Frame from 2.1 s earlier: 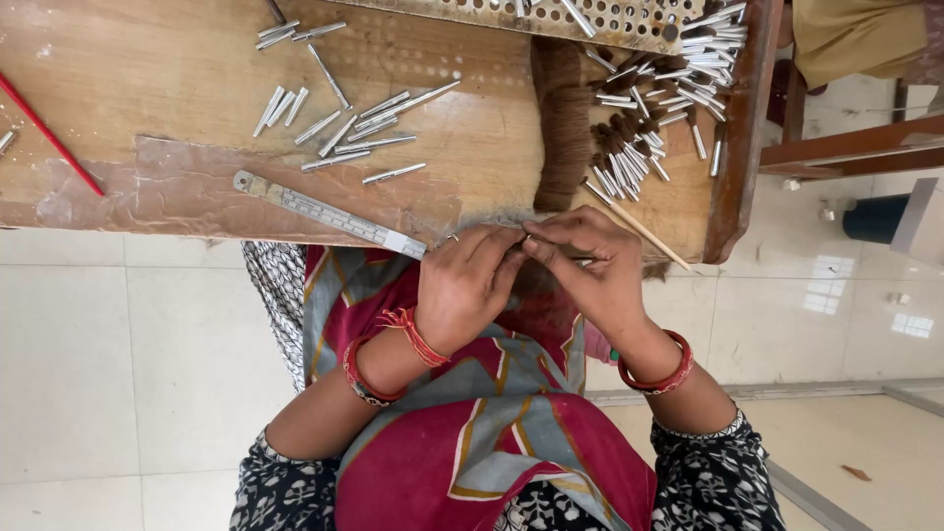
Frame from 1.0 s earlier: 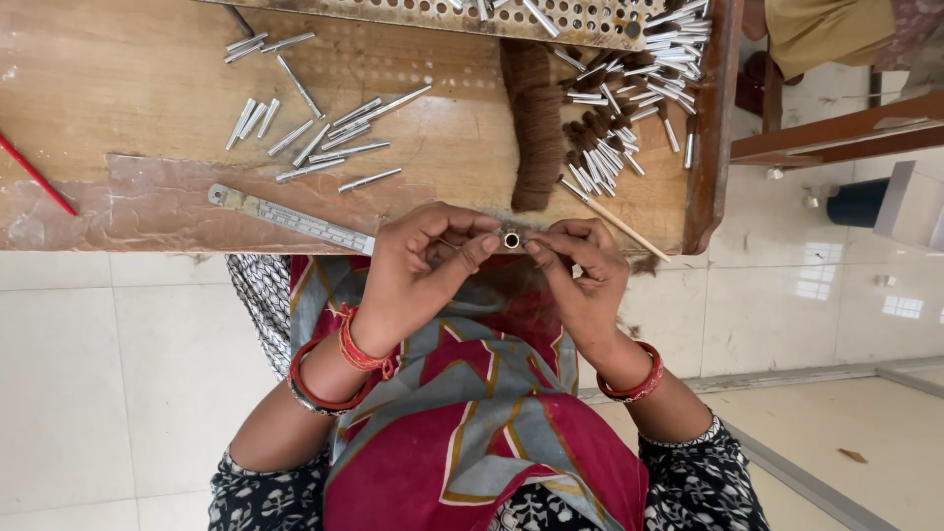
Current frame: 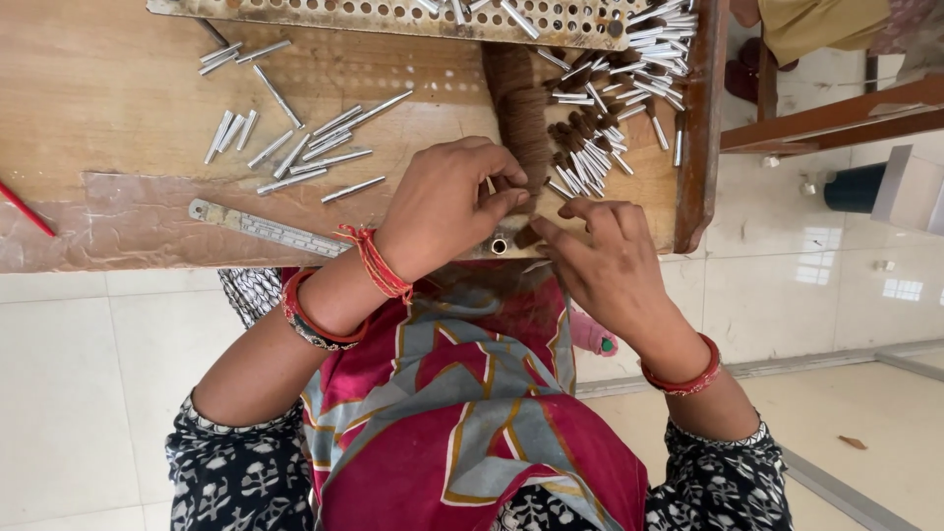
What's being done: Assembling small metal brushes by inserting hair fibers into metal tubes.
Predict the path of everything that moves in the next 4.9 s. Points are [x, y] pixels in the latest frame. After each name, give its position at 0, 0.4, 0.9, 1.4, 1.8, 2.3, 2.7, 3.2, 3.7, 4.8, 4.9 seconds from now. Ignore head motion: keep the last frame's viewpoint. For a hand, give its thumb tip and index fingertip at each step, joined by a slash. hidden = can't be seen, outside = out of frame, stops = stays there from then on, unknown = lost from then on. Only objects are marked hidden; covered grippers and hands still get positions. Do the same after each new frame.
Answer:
small brass cup mould: [499, 246] [499, 246] [499, 246] [499, 246] [499, 246] [499, 246] [499, 246] [499, 246] [507, 251] [503, 266] [502, 266]
small tuft of brown hair: [528, 236] [526, 220] [524, 221] [523, 245] [520, 240] [504, 271] [506, 290] [514, 292] [514, 252] hidden hidden
left hand: [520, 200]/[515, 182] [513, 196]/[513, 185] [515, 202]/[513, 185] [517, 199]/[522, 178] [513, 216]/[499, 194] [489, 298]/[482, 269] [496, 298]/[496, 293] [504, 296]/[504, 297] [493, 264]/[500, 241] [490, 284]/[480, 213] [489, 285]/[481, 210]
right hand: [555, 248]/[537, 221] [534, 235]/[529, 214] [535, 234]/[527, 216] [534, 261]/[528, 249] [537, 261]/[523, 232] [521, 280]/[517, 265] [517, 300]/[512, 287] [526, 300]/[527, 286] [530, 258]/[529, 248] [517, 296]/[515, 248] [513, 299]/[507, 253]

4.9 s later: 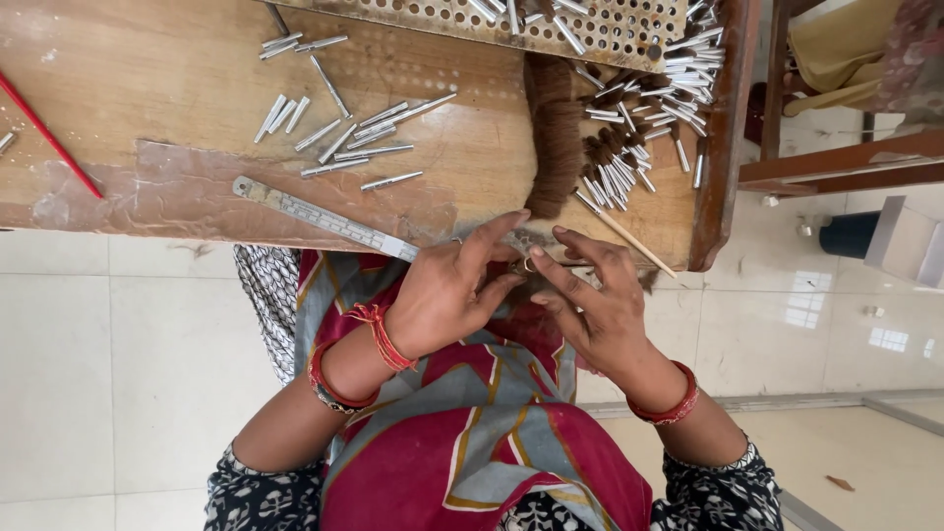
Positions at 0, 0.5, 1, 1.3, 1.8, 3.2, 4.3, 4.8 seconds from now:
small brass cup mould: [529, 264] [529, 252] [529, 250] [525, 250] stops
silver metal tube: [282, 117] [282, 117] [282, 117] [282, 117] [282, 117] [282, 117] [282, 117] [376, 173]
small tuft of brown hair: hidden [529, 252] [529, 250] [524, 250] [525, 247] [532, 280] [525, 301] [522, 294]
left hand: [513, 283]/[516, 207] [503, 275]/[506, 214] [521, 271]/[509, 240] [518, 264]/[511, 240] [511, 264]/[510, 240] [506, 283]/[509, 281] [436, 226]/[435, 217] [312, 114]/[300, 104]
right hand: [534, 298]/[535, 252] [527, 261]/[529, 236] [533, 261]/[527, 234] [532, 264]/[525, 235] [525, 261]/[526, 227] [570, 283]/[564, 274] [546, 303]/[540, 287] [541, 301]/[536, 284]

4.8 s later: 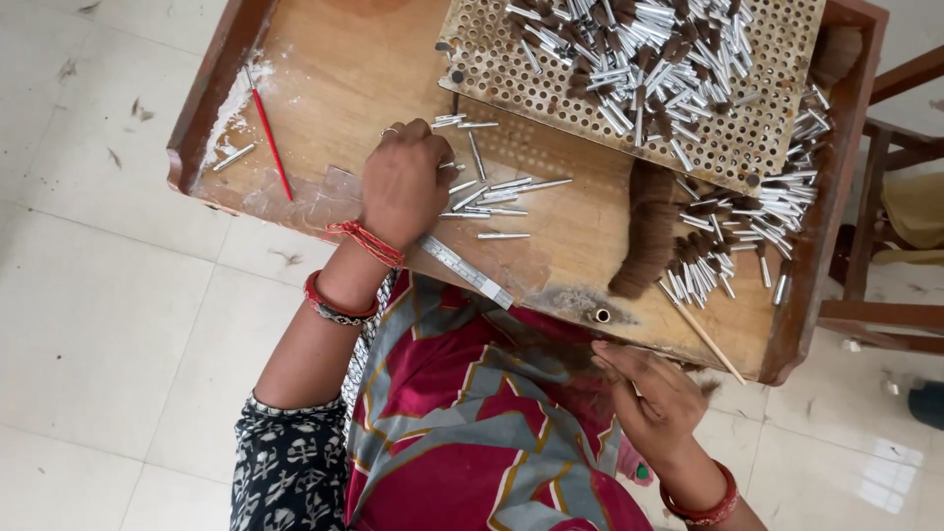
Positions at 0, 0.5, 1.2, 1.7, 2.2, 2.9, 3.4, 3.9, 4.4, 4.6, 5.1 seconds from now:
wooden-handled brush: [702, 333] [702, 333] [702, 333] [702, 333] [702, 333] [702, 333] [702, 333] [702, 333] [682, 317] [684, 340] [640, 359]
silver metal tube: [495, 225] [567, 288] [595, 354] [589, 336] [590, 341] [592, 342] [594, 337] [591, 343] [572, 301] [570, 287] [585, 301]
small tuft of brown hair: [590, 350] [592, 341] [603, 352] [598, 341] [599, 346] [606, 349] [608, 342] [580, 314] [552, 287] [551, 273] [571, 285]
left hand: [452, 175]/[446, 167] [553, 285]/[561, 274] [581, 337]/[584, 335] [573, 325]/[572, 320] [575, 331]/[576, 324] [575, 334]/[575, 326] [572, 335]/[570, 324] [577, 340]/[574, 330] [571, 306]/[573, 296] [567, 292]/[570, 283] [578, 304]/[581, 292]
right hand: [606, 361]/[605, 343] [610, 353]/[612, 342] [608, 362]/[615, 348] [605, 349]/[608, 328] [598, 359]/[601, 330] [611, 364]/[617, 339] [579, 371]/[610, 334] [591, 352]/[605, 332] [681, 327]/[689, 304] [676, 337]/[684, 325] [631, 360]/[633, 340]

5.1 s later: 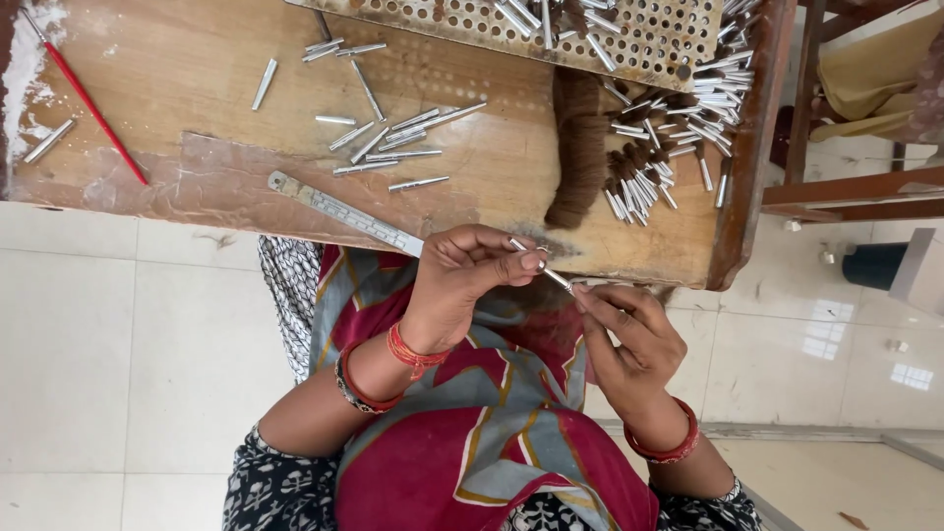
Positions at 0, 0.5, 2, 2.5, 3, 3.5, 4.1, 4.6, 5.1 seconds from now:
wooden-handled brush: [593, 302] [610, 289] [661, 253] stops
silver metal tube: [527, 254] [519, 240] [544, 295] [501, 288] [454, 268] [446, 270] [615, 225] hidden hidden
small tuft of brown hair: [509, 237] hidden hidden hidden [440, 261] [434, 263] hidden hidden hidden
left hand: [520, 258]/[521, 243] [519, 257]/[521, 241] [542, 311]/[541, 290] [450, 307]/[453, 286] [388, 273]/[398, 245] [393, 275]/[402, 248] [568, 221]/[576, 209] [567, 220]/[573, 208] [563, 227]/[565, 215]
right hand: [584, 306]/[583, 287] [604, 290]/[606, 278] [553, 295]/[559, 278] [509, 297]/[507, 280] [468, 281]/[457, 261] [461, 284]/[452, 265] [618, 265]/[598, 237] [600, 268]/[579, 247] [579, 258]/[577, 248]

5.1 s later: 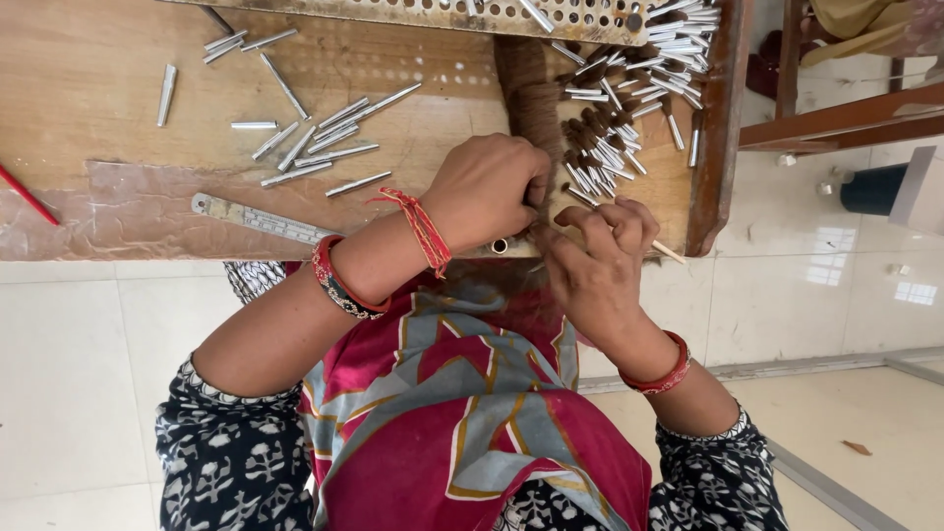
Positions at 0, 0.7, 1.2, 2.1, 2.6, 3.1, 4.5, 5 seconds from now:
small tuft of brown hair: [538, 229] [528, 241] [528, 245] [518, 302] [522, 290] [520, 249] [509, 246] [514, 244]
left hand: [525, 211]/[525, 198] [528, 212]/[529, 196] [495, 220]/[476, 205] [511, 299]/[509, 295] [497, 295]/[494, 297] [495, 259]/[506, 234] [493, 280]/[481, 229] [508, 283]/[492, 244]
right hand: [546, 242]/[541, 232] [545, 252]/[541, 247] [549, 265]/[536, 237] [517, 314]/[526, 273] [541, 293]/[538, 283] [532, 253]/[531, 239] [523, 255]/[521, 228] [531, 257]/[524, 231]

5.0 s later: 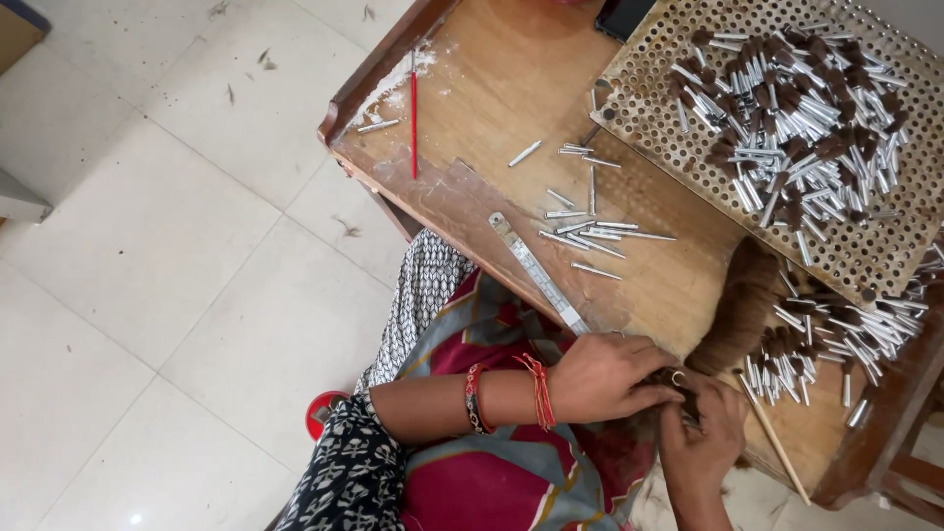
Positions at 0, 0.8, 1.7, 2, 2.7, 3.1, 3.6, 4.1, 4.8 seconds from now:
short silver metal tube: [561, 199] [561, 199] [561, 199] [561, 199] [561, 199] [561, 199] [567, 186] [648, 339] [666, 412]
small tuft of brown hair: [679, 378] [681, 367] [678, 409] [671, 414] [653, 407] [653, 411] [659, 405] [663, 398] [681, 410]
left hand: [670, 402]/[668, 366] [665, 372]/[673, 355] [663, 398]/[668, 406] [661, 403]/[666, 413] [647, 399]/[646, 400] [648, 409]/[644, 410] [572, 189]/[578, 182] [640, 334]/[647, 326] [666, 390]/[663, 388]
right hand: [675, 397]/[684, 373] [672, 384]/[695, 354] [692, 416]/[691, 407] [685, 423]/[685, 412] [654, 431]/[672, 395] [659, 421]/[668, 403] [678, 418]/[684, 400] [681, 415]/[686, 401] [679, 422]/[692, 412]

